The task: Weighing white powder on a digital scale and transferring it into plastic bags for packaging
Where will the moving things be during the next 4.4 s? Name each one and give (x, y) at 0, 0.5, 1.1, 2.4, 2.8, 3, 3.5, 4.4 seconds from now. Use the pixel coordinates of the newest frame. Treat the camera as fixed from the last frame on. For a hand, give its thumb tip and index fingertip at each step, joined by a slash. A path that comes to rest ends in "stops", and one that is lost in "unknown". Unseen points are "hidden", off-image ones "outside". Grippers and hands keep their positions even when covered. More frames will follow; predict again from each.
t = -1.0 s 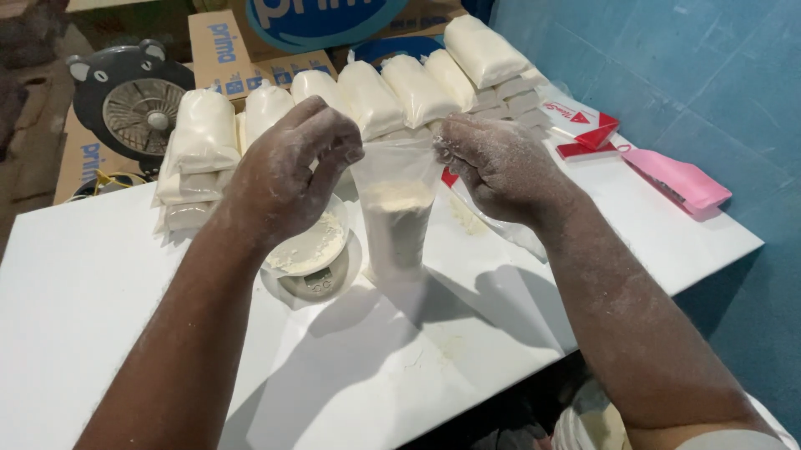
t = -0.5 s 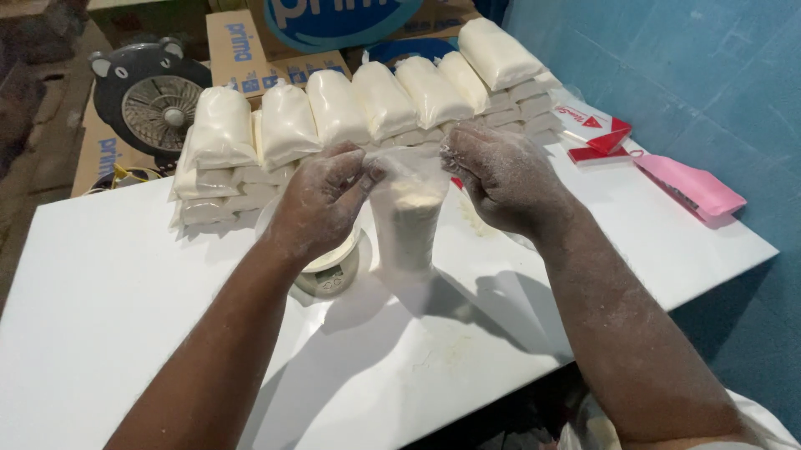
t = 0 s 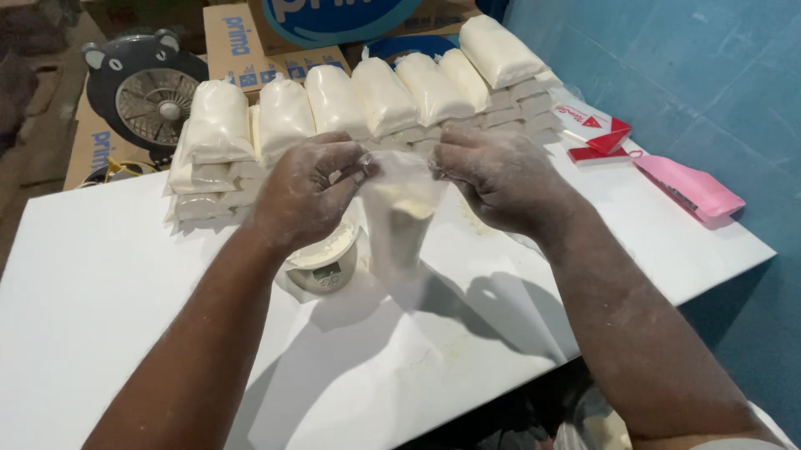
clear plastic bag of white powder: (399, 219) (393, 218) (398, 218) (398, 218) (398, 218) (396, 222) (350, 165) (279, 183)
left hand: (371, 167)/(365, 178) (352, 166)/(349, 170) (327, 331)/(334, 285) (319, 227)/(338, 214) (371, 193)/(363, 185) (373, 185)/(367, 188) (295, 100)/(301, 126) (236, 144)/(239, 149)
right hand: (444, 164)/(440, 172) (438, 167)/(434, 168) (472, 153)/(466, 135) (458, 188)/(445, 185) (424, 207)/(442, 194) (426, 188)/(436, 196) (412, 93)/(427, 122) (318, 134)/(321, 135)

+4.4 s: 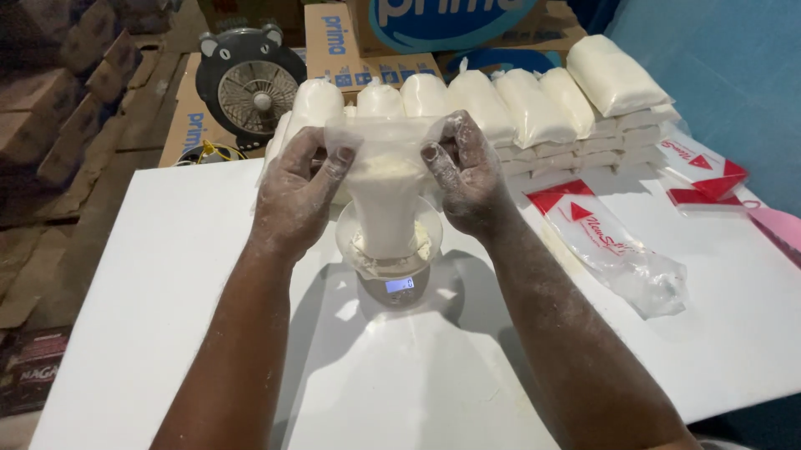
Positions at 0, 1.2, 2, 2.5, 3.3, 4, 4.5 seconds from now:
clear plastic bag of white powder: (386, 190) (386, 192) (387, 194) (446, 258) (479, 359) (476, 359) (474, 350)
left hand: (353, 146)/(351, 150) (369, 178)/(344, 126) (352, 145)/(360, 146) (383, 174)/(402, 172) (437, 322)/(455, 295) (466, 331)/(465, 301) (459, 326)/(459, 302)
right hand: (429, 143)/(429, 145) (419, 163)/(429, 110) (413, 145)/(416, 160) (511, 181)/(489, 162) (503, 333)/(502, 300) (487, 326)/(478, 310) (484, 323)/(478, 304)

